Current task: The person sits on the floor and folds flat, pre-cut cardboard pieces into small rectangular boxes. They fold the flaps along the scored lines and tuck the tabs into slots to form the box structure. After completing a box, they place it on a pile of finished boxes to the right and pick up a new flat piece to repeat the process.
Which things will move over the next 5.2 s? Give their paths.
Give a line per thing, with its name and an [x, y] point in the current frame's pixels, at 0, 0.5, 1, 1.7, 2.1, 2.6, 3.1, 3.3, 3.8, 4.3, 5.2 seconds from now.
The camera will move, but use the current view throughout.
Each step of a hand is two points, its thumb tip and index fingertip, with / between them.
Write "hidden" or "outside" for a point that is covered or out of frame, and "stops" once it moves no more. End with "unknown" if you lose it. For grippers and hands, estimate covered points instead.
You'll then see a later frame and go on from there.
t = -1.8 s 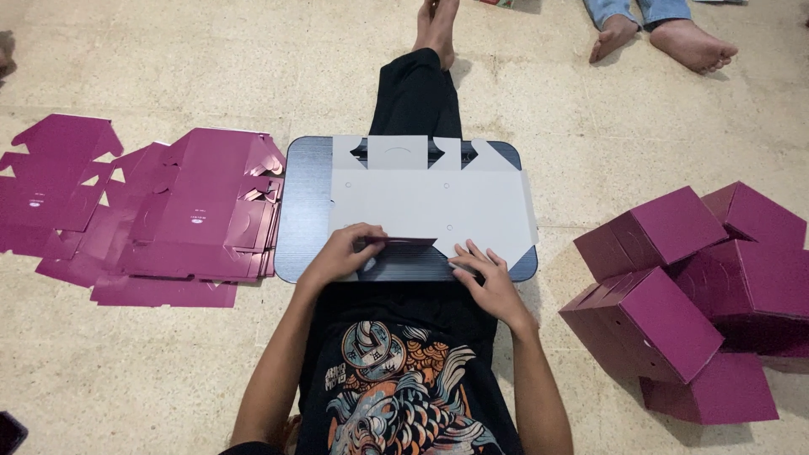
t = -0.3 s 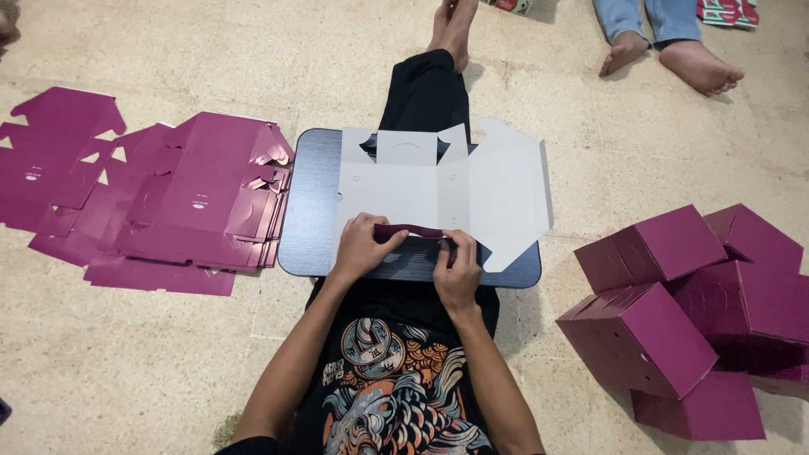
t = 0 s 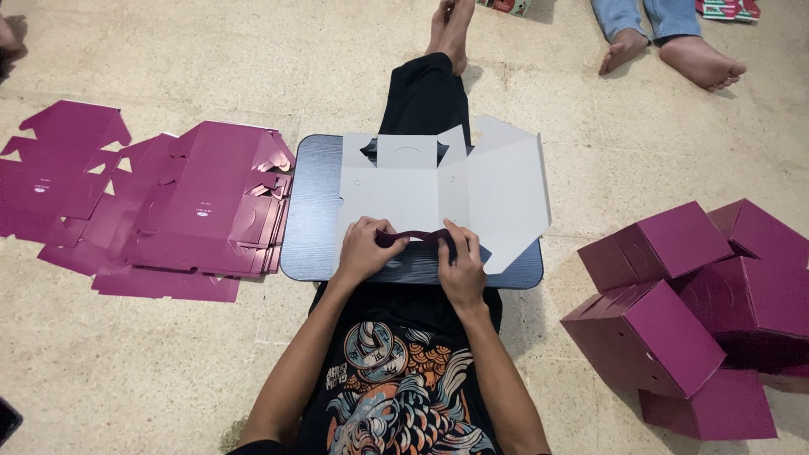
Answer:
magenta fold-up cardboard box: [436, 200] [430, 198] [419, 196] [420, 197] [433, 197] [432, 189] [431, 188] [426, 187] stops
left hand: [407, 241]/[392, 242] [411, 241]/[394, 242] [409, 239]/[392, 241] [399, 270]/[394, 220] [360, 280]/[365, 221] [378, 206]/[363, 178] [397, 222]/[400, 206] [409, 226]/[407, 217] [398, 216]/[392, 212] [412, 230]/[416, 224] [395, 229]/[402, 196]
right hand: [442, 239]/[444, 223] [438, 239]/[433, 220] [437, 241]/[415, 223] [446, 240]/[421, 233] [453, 230]/[437, 220] [460, 222]/[446, 217] [449, 230]/[433, 222] [436, 233]/[420, 226] [420, 231]/[421, 225] [423, 233]/[426, 227] [420, 233]/[436, 237]

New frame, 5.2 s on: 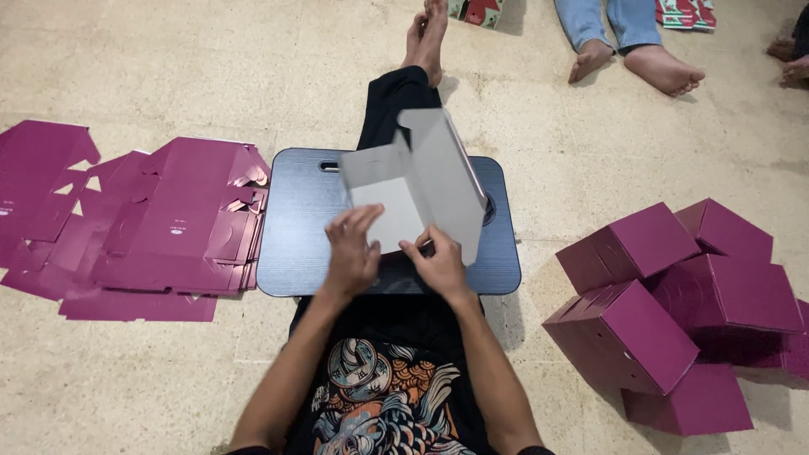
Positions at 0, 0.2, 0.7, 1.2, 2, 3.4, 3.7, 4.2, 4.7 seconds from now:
magenta fold-up cardboard box: [402, 200] [388, 199] [382, 217] [382, 228] [400, 218] [388, 208] [389, 208] [379, 209] [380, 213]
left hand: [376, 240]/[382, 208] [368, 202]/[387, 187] [408, 217]/[412, 215] [368, 246]/[371, 227] [374, 265]/[395, 243] [364, 250]/[374, 240] [383, 251]/[387, 246] [382, 254]/[381, 250] [394, 254]/[390, 252]
right hand: [401, 243]/[418, 246] [413, 231]/[413, 220] [409, 250]/[417, 248] [434, 253]/[425, 256] [418, 301]/[412, 254] [441, 270]/[431, 268] [430, 248]/[430, 233] [418, 256]/[412, 252] [413, 252]/[418, 248]

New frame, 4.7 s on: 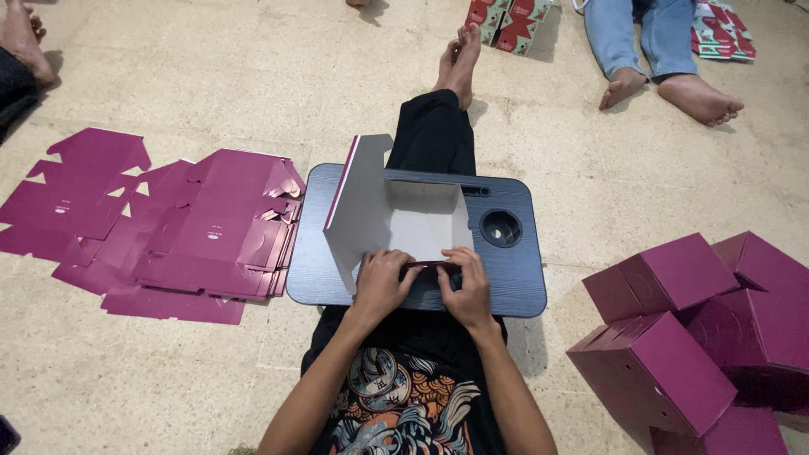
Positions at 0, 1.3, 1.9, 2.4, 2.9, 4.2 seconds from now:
magenta fold-up cardboard box: [407, 227] [406, 228] [410, 227] [408, 225] [407, 224] [427, 202]
left hand: [419, 269]/[415, 266] [424, 270]/[426, 254] [419, 262]/[420, 261] [426, 261]/[427, 257] [424, 264]/[427, 261] [401, 289]/[422, 262]
right hand: [437, 267]/[443, 264] [434, 274]/[438, 270] [448, 267]/[455, 264] [443, 264]/[448, 253] [442, 269]/[437, 256] [454, 239]/[437, 235]

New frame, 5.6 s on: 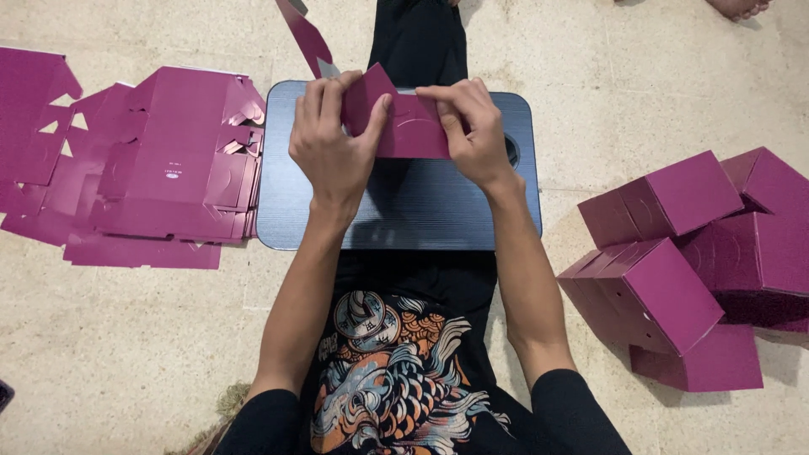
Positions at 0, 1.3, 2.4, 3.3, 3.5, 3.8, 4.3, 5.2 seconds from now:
magenta fold-up cardboard box: [389, 111] [405, 146] [404, 173] [403, 183] [399, 171] [397, 167] [405, 166] [413, 153]
left hand: [386, 92]/[358, 77] [360, 143]/[358, 130] [355, 153]/[340, 130] [336, 147]/[333, 150] [329, 136]/[322, 138] [327, 130]/[303, 123] [342, 128]/[336, 133] [338, 118]/[339, 128]
right hand: [440, 102]/[421, 92] [467, 145]/[483, 122] [454, 155]/[458, 127] [445, 158]/[452, 128] [453, 156]/[450, 133] [449, 148]/[451, 149] [445, 150]/[450, 155] [461, 142]/[457, 124]

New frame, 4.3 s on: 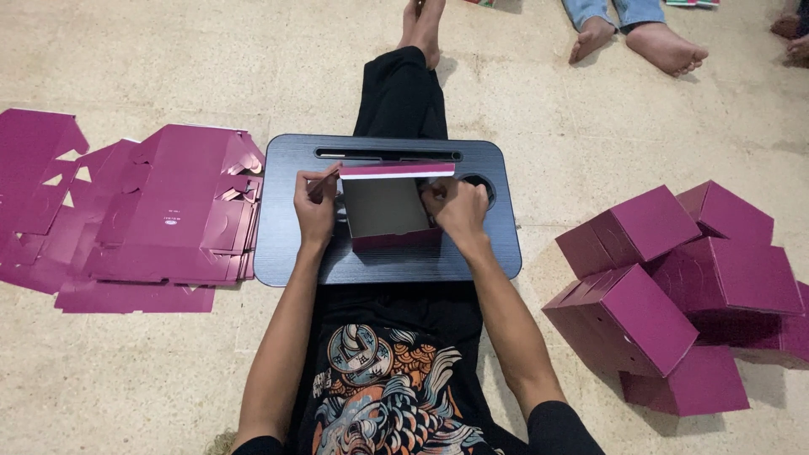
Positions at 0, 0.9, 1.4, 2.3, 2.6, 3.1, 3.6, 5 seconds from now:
left hand: [334, 173]/[328, 178] [330, 165]/[331, 174] [327, 158]/[326, 165] [323, 170]/[324, 173] [326, 169]/[330, 173] [328, 170]/[330, 175] [320, 175]/[323, 179] [370, 208]/[347, 183]
right hand: [428, 191]/[433, 195] [442, 183]/[438, 168] [444, 196]/[444, 174] [449, 200]/[446, 197] [448, 209]/[442, 184] [453, 209]/[454, 187] [438, 217]/[455, 189] [440, 202]/[466, 170]

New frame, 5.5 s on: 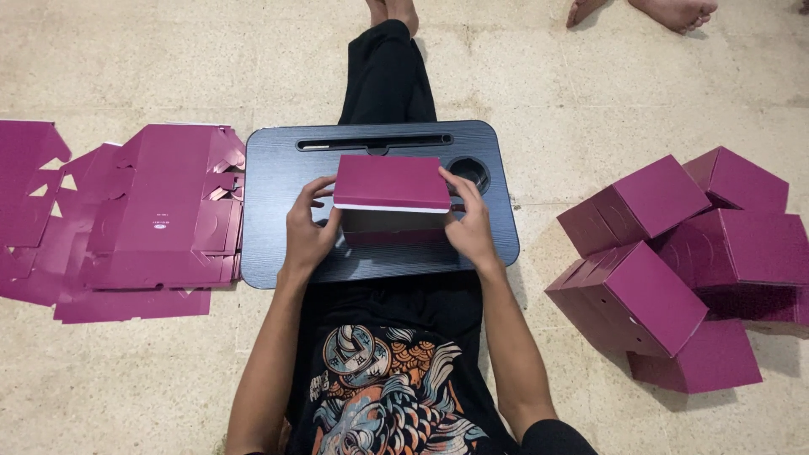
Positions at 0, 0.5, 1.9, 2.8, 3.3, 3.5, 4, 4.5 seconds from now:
left hand: [339, 205]/[333, 177] [326, 215]/[326, 189] [337, 231]/[334, 208] [352, 233]/[354, 212] [352, 228]/[359, 218] [352, 228]/[358, 219] [327, 216]/[328, 187] [336, 218]/[328, 181]
right hand: [440, 207]/[437, 166] [433, 208]/[417, 180] [419, 220]/[414, 201] [428, 213]/[420, 201] [431, 207]/[434, 175] [430, 207]/[434, 174] [438, 203]/[431, 175] [439, 199]/[426, 176]

